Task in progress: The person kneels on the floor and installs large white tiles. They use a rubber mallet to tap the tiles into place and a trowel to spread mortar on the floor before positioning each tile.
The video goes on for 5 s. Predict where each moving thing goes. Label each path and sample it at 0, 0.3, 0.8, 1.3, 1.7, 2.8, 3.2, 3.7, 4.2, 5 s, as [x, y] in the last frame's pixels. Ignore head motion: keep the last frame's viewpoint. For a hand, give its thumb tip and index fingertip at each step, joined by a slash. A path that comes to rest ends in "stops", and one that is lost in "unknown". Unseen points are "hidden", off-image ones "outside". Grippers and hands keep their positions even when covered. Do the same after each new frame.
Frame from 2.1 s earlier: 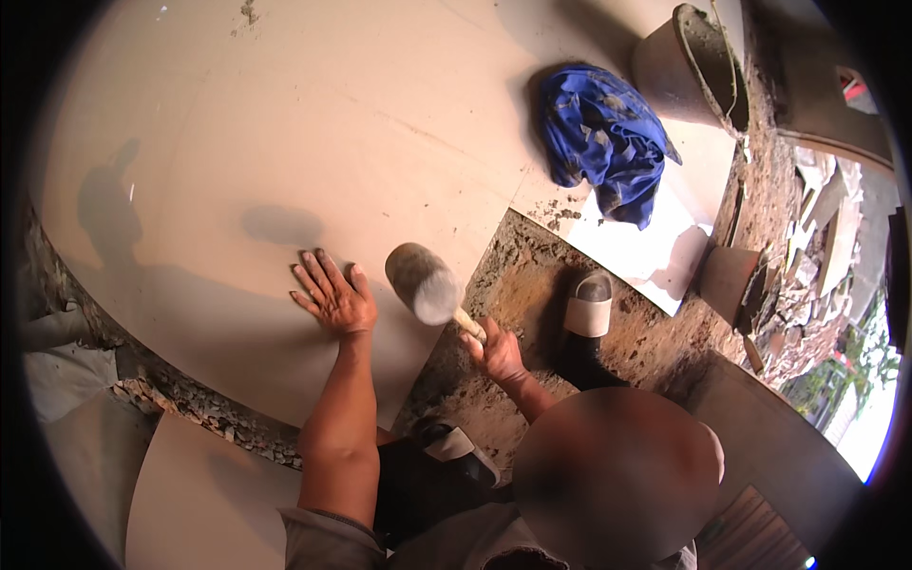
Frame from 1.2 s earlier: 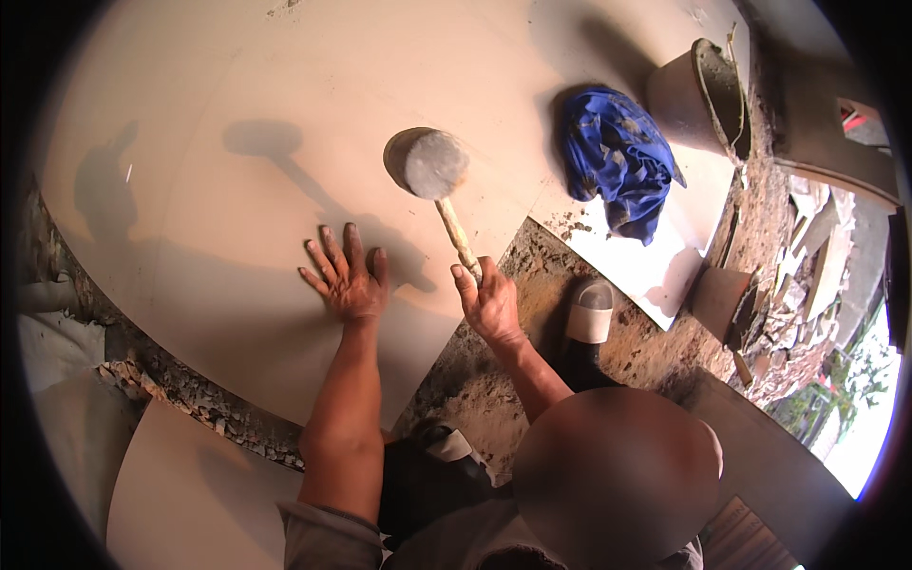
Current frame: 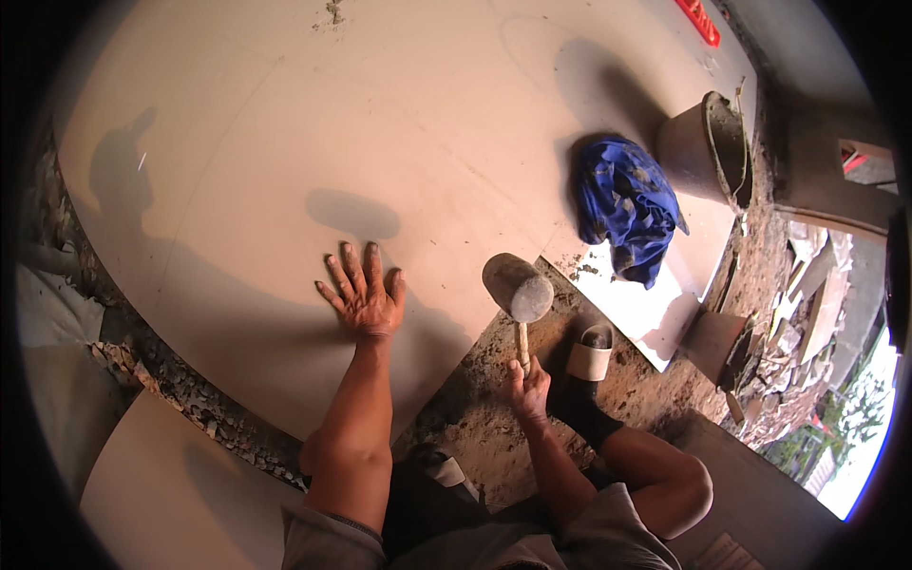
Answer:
rubber mallet with wooden handle: [519, 301] [532, 333] [508, 302] [493, 300] [454, 263] [376, 180] [375, 168] [251, 215] [204, 221] [240, 202]
right hand: [506, 357]/[514, 364] [502, 369]/[505, 366] [492, 340]/[501, 346] [483, 339]/[492, 343] [473, 329]/[486, 338] [404, 251]/[427, 258] [412, 237]/[432, 243] [300, 261]/[334, 251] [246, 270]/[279, 260] [298, 252]/[313, 244]

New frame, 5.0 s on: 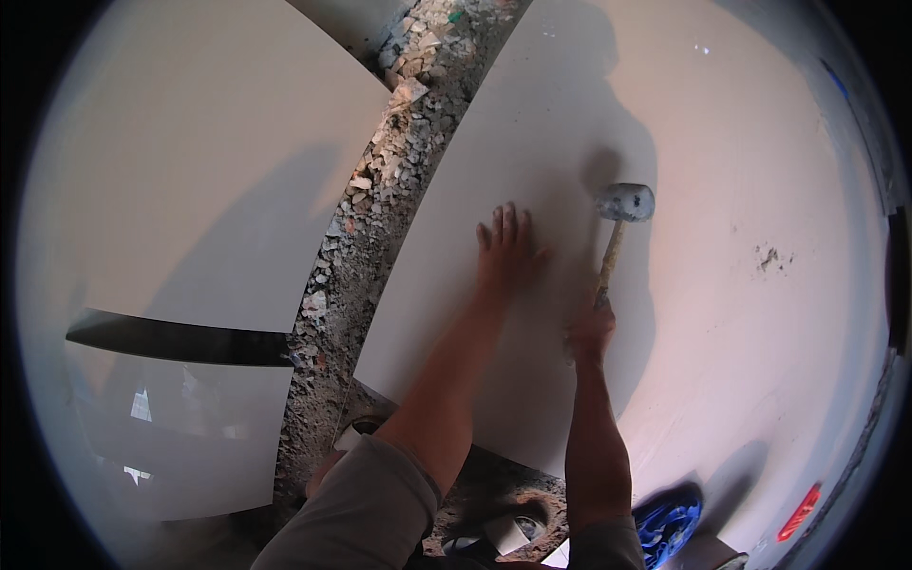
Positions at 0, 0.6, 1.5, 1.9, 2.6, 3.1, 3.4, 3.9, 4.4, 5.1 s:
rubber mallet with wooden handle: [621, 218] [624, 220] [584, 144] [520, 169] [587, 345] [485, 295] [487, 292] [547, 340] [493, 343] [449, 296]
left hand: [547, 257]/[523, 214] [514, 313]/[498, 263] [532, 301]/[509, 252] [535, 295]/[514, 250] [455, 394]/[420, 341] [455, 394]/[420, 345] unknown
right hand: [587, 288]/[589, 297] [590, 287]/[589, 297] [576, 239]/[588, 256] [544, 225]/[566, 234] [526, 407]/[533, 404] [477, 387]/[492, 385] [475, 381]/[492, 376] [542, 415]/[554, 423] [499, 423]/[515, 429] [460, 385]/[476, 388]

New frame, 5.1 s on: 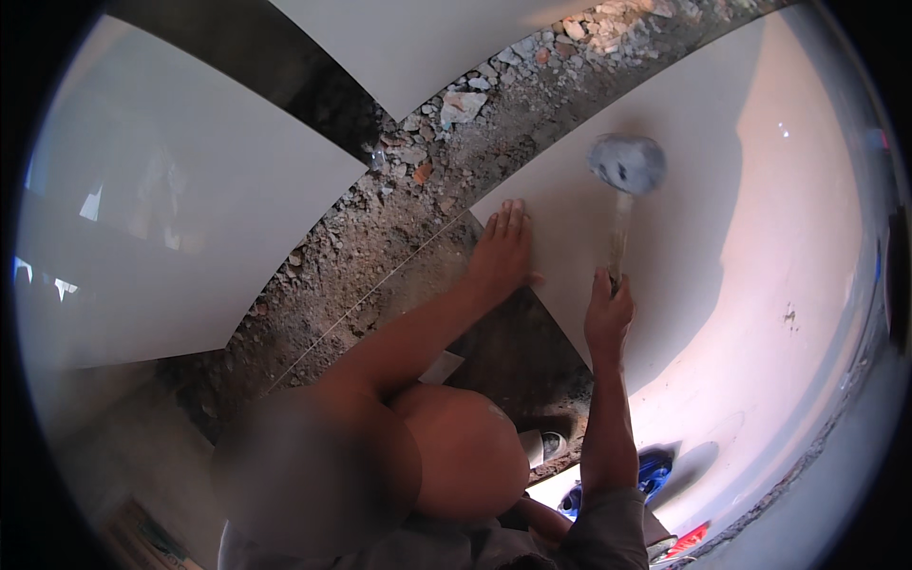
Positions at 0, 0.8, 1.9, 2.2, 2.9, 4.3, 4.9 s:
rubber mallet with wooden handle: [624, 184] [663, 295] [650, 349] [648, 368] [666, 354] [707, 277] [715, 284]
left hand: [534, 276]/[522, 216] [542, 272]/[547, 213] [577, 301]/[622, 254] [581, 305]/[628, 261] [601, 304]/[641, 261] [681, 277]/[692, 241] [693, 251]/[684, 205]
right hand: [591, 272]/[594, 282] [640, 364]/[642, 377] [614, 404]/[612, 409] [607, 413]/[608, 414] [624, 411]/[617, 418] [695, 327]/[694, 338] [700, 328]/[701, 335]

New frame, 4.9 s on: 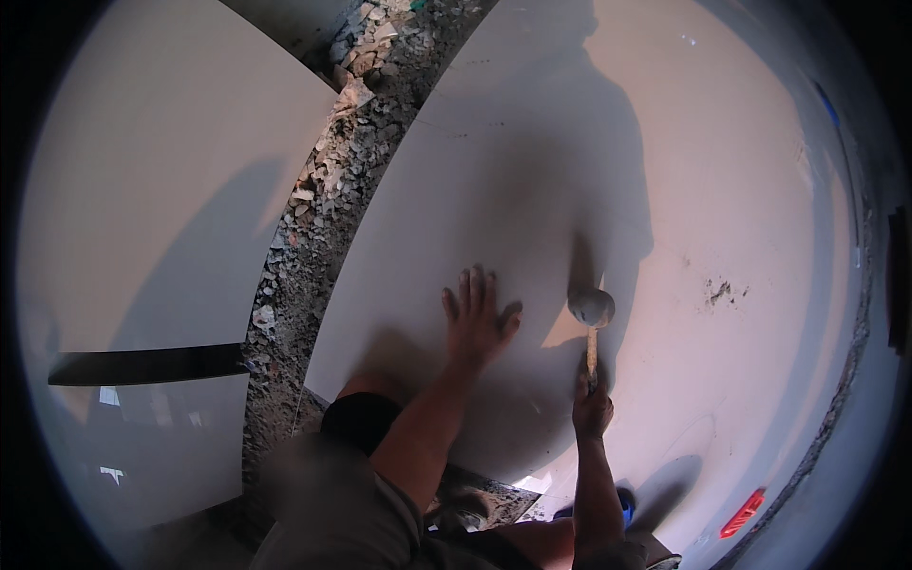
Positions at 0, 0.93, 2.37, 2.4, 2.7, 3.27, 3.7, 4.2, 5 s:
rubber mallet with wooden handle: [591, 318] [533, 180] [471, 212] [486, 203] [463, 195] [445, 193] [483, 234] [408, 337] [363, 360]
right hand: [582, 377]/[595, 377] [526, 268]/[540, 279] [503, 276]/[520, 283] [497, 280]/[515, 287] [480, 278]/[497, 290] [469, 289]/[485, 293] [482, 329]/[492, 328] [438, 391]/[455, 383] [397, 404]/[419, 396]

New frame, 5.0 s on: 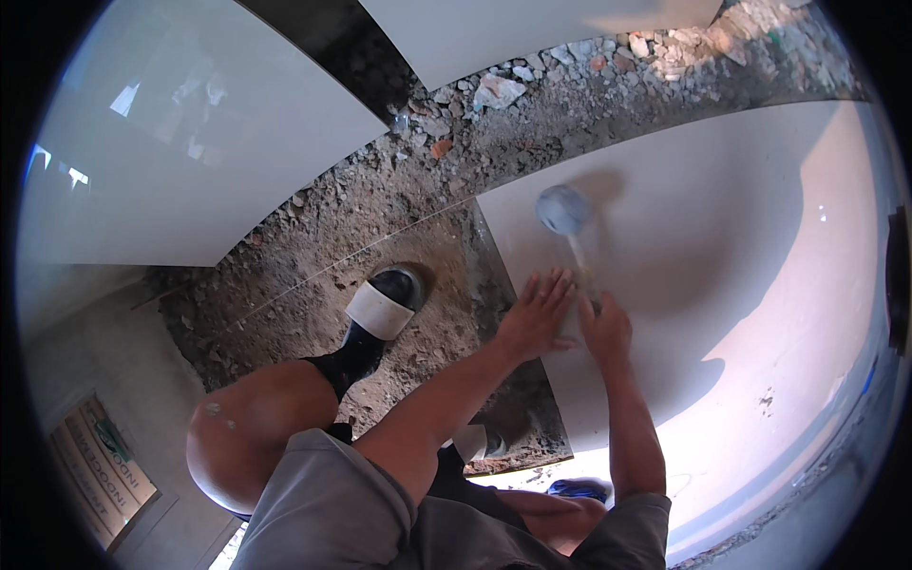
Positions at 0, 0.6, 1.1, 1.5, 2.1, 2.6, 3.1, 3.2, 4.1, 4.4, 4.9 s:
rubber mallet with wooden handle: [569, 227] [591, 235] [595, 235] [677, 359] [636, 404] [621, 426] [640, 409] [637, 407] [673, 429] [692, 412] [686, 410]
right hand: [577, 298]/[594, 304] [589, 319]/[600, 324] [591, 324]/[604, 334] [610, 414]/[614, 421] [564, 427]/[562, 430] [564, 436]/[558, 439] [569, 430]/[559, 437] [570, 430]/[561, 436] [633, 430]/[626, 433] [648, 421]/[637, 426] [636, 417]/[628, 423]

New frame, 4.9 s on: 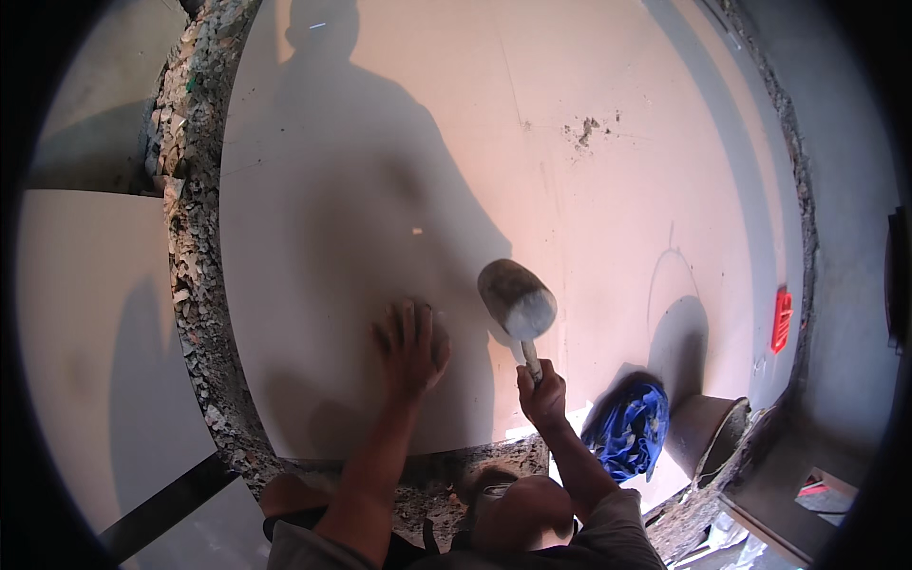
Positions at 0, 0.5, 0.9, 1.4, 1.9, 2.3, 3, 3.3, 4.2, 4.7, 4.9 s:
rubber mallet with wooden handle: [520, 311] [501, 327] [445, 388] [449, 336] [480, 330] stops
metal mortar trowel: hidden hidden hidden hidden outside outside outside outside [262, 552] [332, 543] [416, 534]
left hand: [444, 345]/[423, 310] [453, 334]/[425, 298] [389, 414]/[335, 382] [380, 423]/[324, 398] [310, 411]/[291, 382] [223, 321]/[221, 302] [235, 386]/[219, 355] [236, 448]/[228, 426] [296, 486]/[301, 479] [295, 480]/[298, 474] [292, 478]/[295, 473]
right hand: [514, 368]/[526, 371] [516, 389]/[526, 392] [488, 435]/[496, 434] [492, 388]/[514, 379] [570, 438]/[581, 423] outside outside outside [348, 512]/[360, 501] [434, 500]/[448, 490] [514, 491]/[529, 481]

